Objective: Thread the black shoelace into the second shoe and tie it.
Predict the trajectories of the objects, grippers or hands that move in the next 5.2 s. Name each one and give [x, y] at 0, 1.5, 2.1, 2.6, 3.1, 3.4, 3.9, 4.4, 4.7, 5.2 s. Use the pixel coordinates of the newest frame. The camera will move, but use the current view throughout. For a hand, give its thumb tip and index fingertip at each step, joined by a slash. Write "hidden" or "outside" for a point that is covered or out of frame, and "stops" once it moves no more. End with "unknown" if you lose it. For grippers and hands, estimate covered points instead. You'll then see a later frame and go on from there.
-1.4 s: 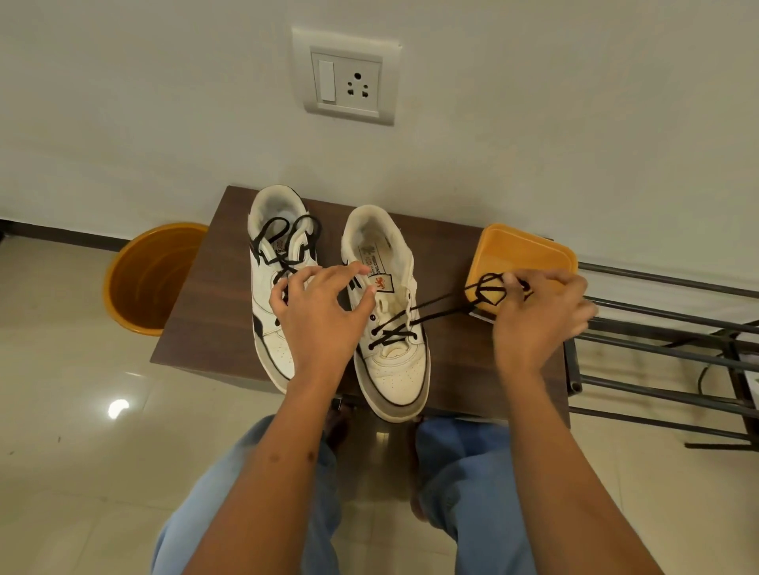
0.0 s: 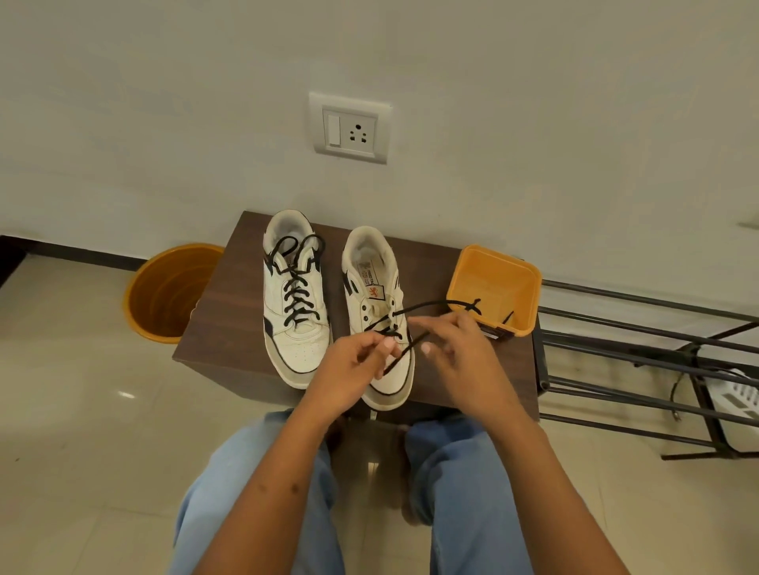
black shoelace: [406, 334] [394, 321] [377, 328] [373, 328] [372, 327] [371, 328] [381, 323] stops
left hand: [393, 338]/[401, 352] [391, 327]/[385, 311] [361, 312]/[361, 312] [360, 313]/[361, 312] [359, 313]/[360, 311] [364, 320]/[363, 315] [297, 290]/[302, 289] [322, 298]/[328, 298] [356, 313]/[351, 303] [355, 310]/[352, 301]
right hand: [424, 342]/[408, 317] [393, 339]/[386, 332] [377, 319]/[376, 312] [375, 321]/[374, 319] [374, 322]/[373, 318] [374, 322]/[367, 317] [356, 406]/[378, 343] [354, 413]/[375, 344] [353, 416]/[374, 345] [351, 420]/[375, 346]

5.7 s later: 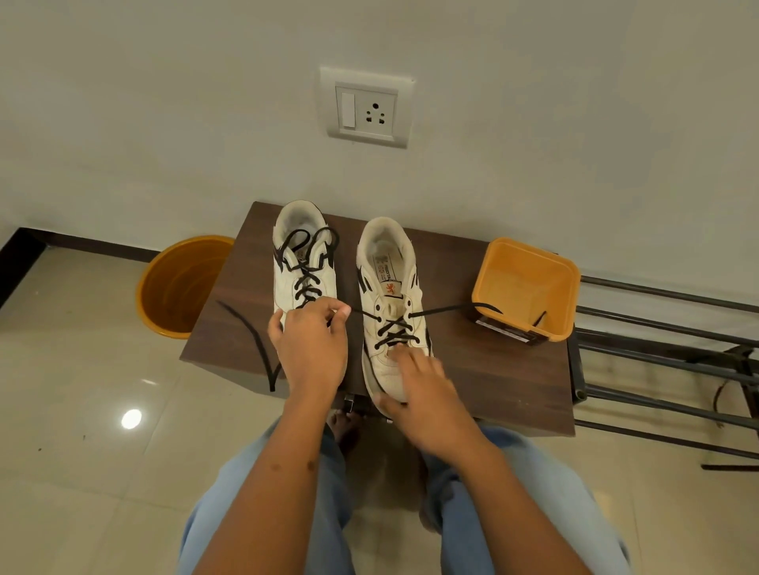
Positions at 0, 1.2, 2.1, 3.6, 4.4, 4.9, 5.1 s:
left hand: [341, 302]/[343, 302] [368, 311]/[361, 313] [389, 306]/[401, 330] [388, 302]/[371, 300] [373, 308]/[375, 309] stops
right hand: [376, 390]/[388, 344] [432, 319]/[433, 322] [470, 300]/[460, 288] [420, 312]/[415, 309] [390, 315]/[389, 308] stops

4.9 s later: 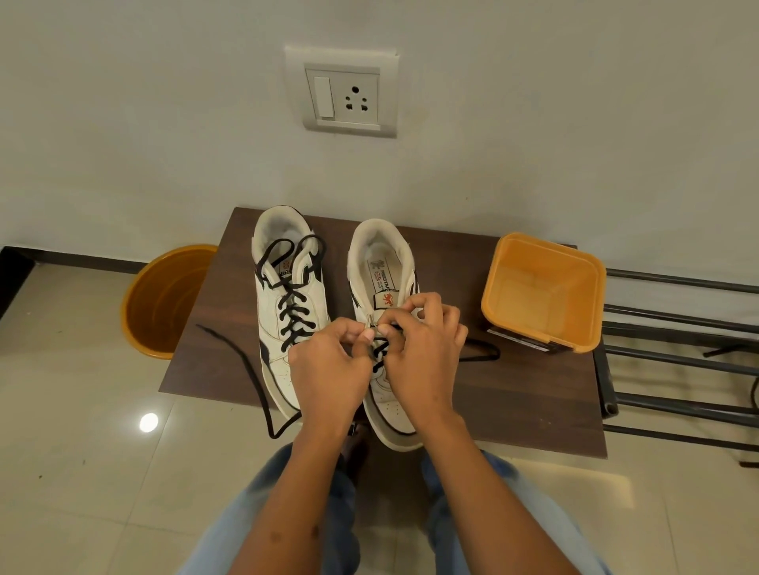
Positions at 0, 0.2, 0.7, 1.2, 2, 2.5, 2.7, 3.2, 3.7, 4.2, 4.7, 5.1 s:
black shoelace: [378, 344] [378, 345] [391, 334] [395, 337] [386, 335] [387, 336] [383, 338] [381, 335] [384, 341] [392, 352] [387, 349] [383, 353]
left hand: [368, 327]/[370, 328] [369, 328]/[371, 328] [361, 317]/[366, 327] [351, 320]/[357, 321] [264, 293]/[272, 281] [288, 291]/[291, 284] [293, 302]/[306, 278] [325, 319]/[339, 313] [385, 349]/[381, 341] [344, 344]/[367, 330] [422, 380]/[429, 362] [303, 343]/[309, 341]
right hand: [390, 331]/[384, 324] [387, 329]/[383, 320] [395, 383]/[381, 341] [377, 405]/[383, 342] [364, 444]/[387, 356] [364, 442]/[384, 355] [362, 445]/[384, 355] [361, 440]/[385, 353] [375, 371]/[374, 352] [467, 356]/[458, 374] [422, 384]/[427, 356] [447, 364]/[441, 369]

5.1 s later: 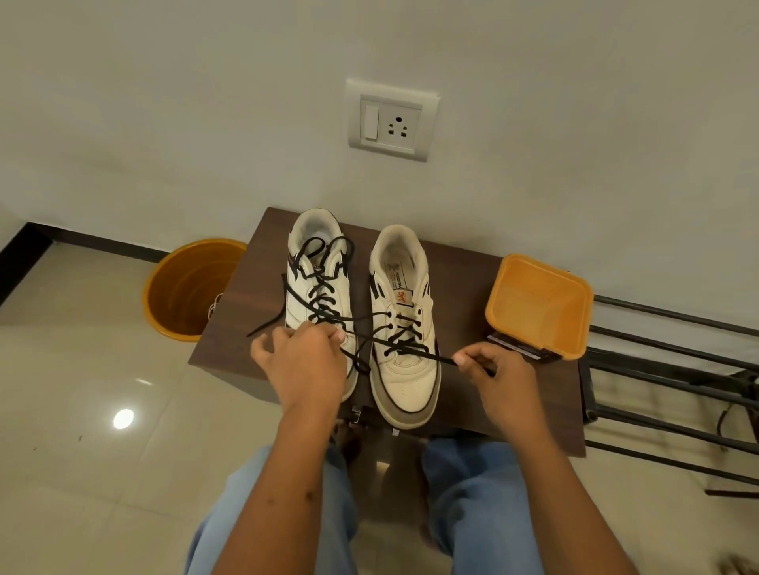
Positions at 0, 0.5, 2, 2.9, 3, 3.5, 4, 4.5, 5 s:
black shoelace: [401, 341] [407, 328] [417, 337] [408, 332] [409, 332] [406, 334] [408, 331] [413, 332] [412, 335]
left hand: [332, 327]/[335, 327] [428, 345]/[432, 326] [410, 312]/[404, 310] [387, 298]/[391, 284] [385, 300]/[391, 282] [366, 305]/[389, 282] [373, 311]/[387, 283] [397, 339]/[415, 322] [411, 341]/[423, 311]
right hand: [455, 356]/[451, 358] [429, 340]/[437, 323] [428, 317]/[423, 316] [529, 294]/[527, 296] [570, 299]/[578, 299] [521, 304]/[523, 301] [479, 307]/[480, 306] [387, 370]/[372, 349] [400, 350]/[406, 336]

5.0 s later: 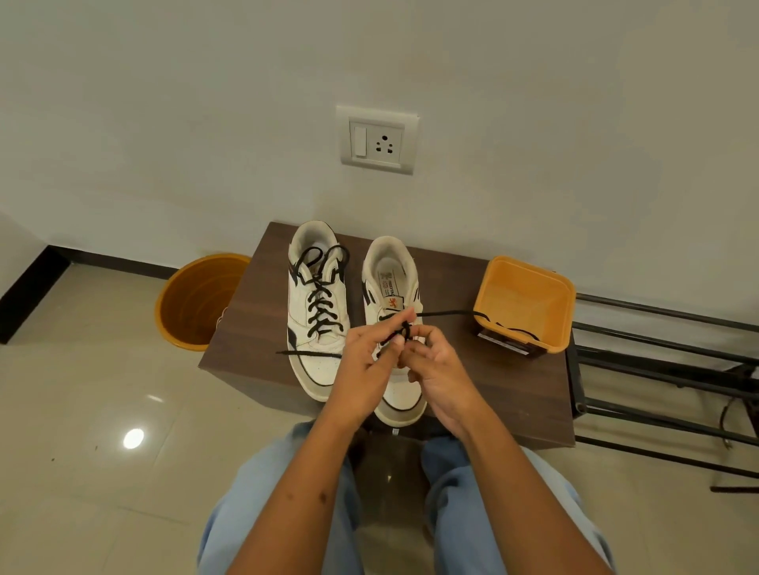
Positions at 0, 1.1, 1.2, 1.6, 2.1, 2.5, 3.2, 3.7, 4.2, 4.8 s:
white sneaker with grey toe trim: [394, 322] [394, 322] [394, 322] [394, 322] [394, 322] [397, 324] [398, 336] [396, 336] [395, 340] [395, 342]
black shoelace: [402, 331] [399, 331] [400, 332] [410, 335] [406, 324] [402, 326] [405, 340] [402, 341] [399, 346] [396, 345]
left hand: [400, 336]/[411, 308] [337, 319]/[332, 318] [351, 317]/[343, 300] [421, 328]/[427, 313] [409, 301]/[412, 292] [387, 300]/[383, 296] [404, 305]/[400, 307] [395, 306]/[397, 309] [395, 316]/[394, 312] [378, 297]/[374, 289]
right hand: [391, 345]/[397, 333] [435, 332]/[432, 328] [440, 332]/[428, 325] [424, 328]/[436, 311] [415, 297]/[426, 283] [408, 294]/[417, 301] [415, 305]/[409, 304] [416, 307]/[408, 301] [413, 313]/[409, 308] [415, 313]/[420, 318]

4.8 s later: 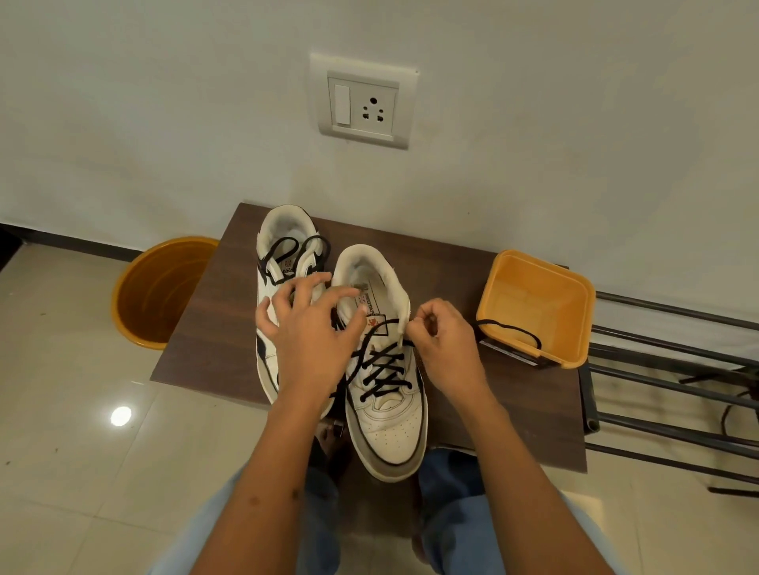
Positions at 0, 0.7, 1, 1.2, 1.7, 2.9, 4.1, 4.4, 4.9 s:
black shoelace: [384, 359] [385, 355] [382, 358] [387, 353] [389, 351] [404, 366] [387, 352] [381, 351] [371, 349]
left hand: [362, 302]/[358, 292] [364, 315]/[342, 295] [364, 317]/[320, 265] [361, 312]/[321, 267] [363, 311]/[338, 296] [400, 365]/[425, 361] [365, 304]/[340, 314] [338, 310]/[343, 317] [340, 311]/[346, 318]
right hand: [407, 321]/[413, 328] [500, 299]/[500, 293] [407, 324]/[404, 321] [494, 297]/[494, 296] [456, 305]/[453, 299] [414, 361]/[407, 353] [401, 338]/[396, 329] [385, 328]/[385, 316] [375, 326]/[368, 324]

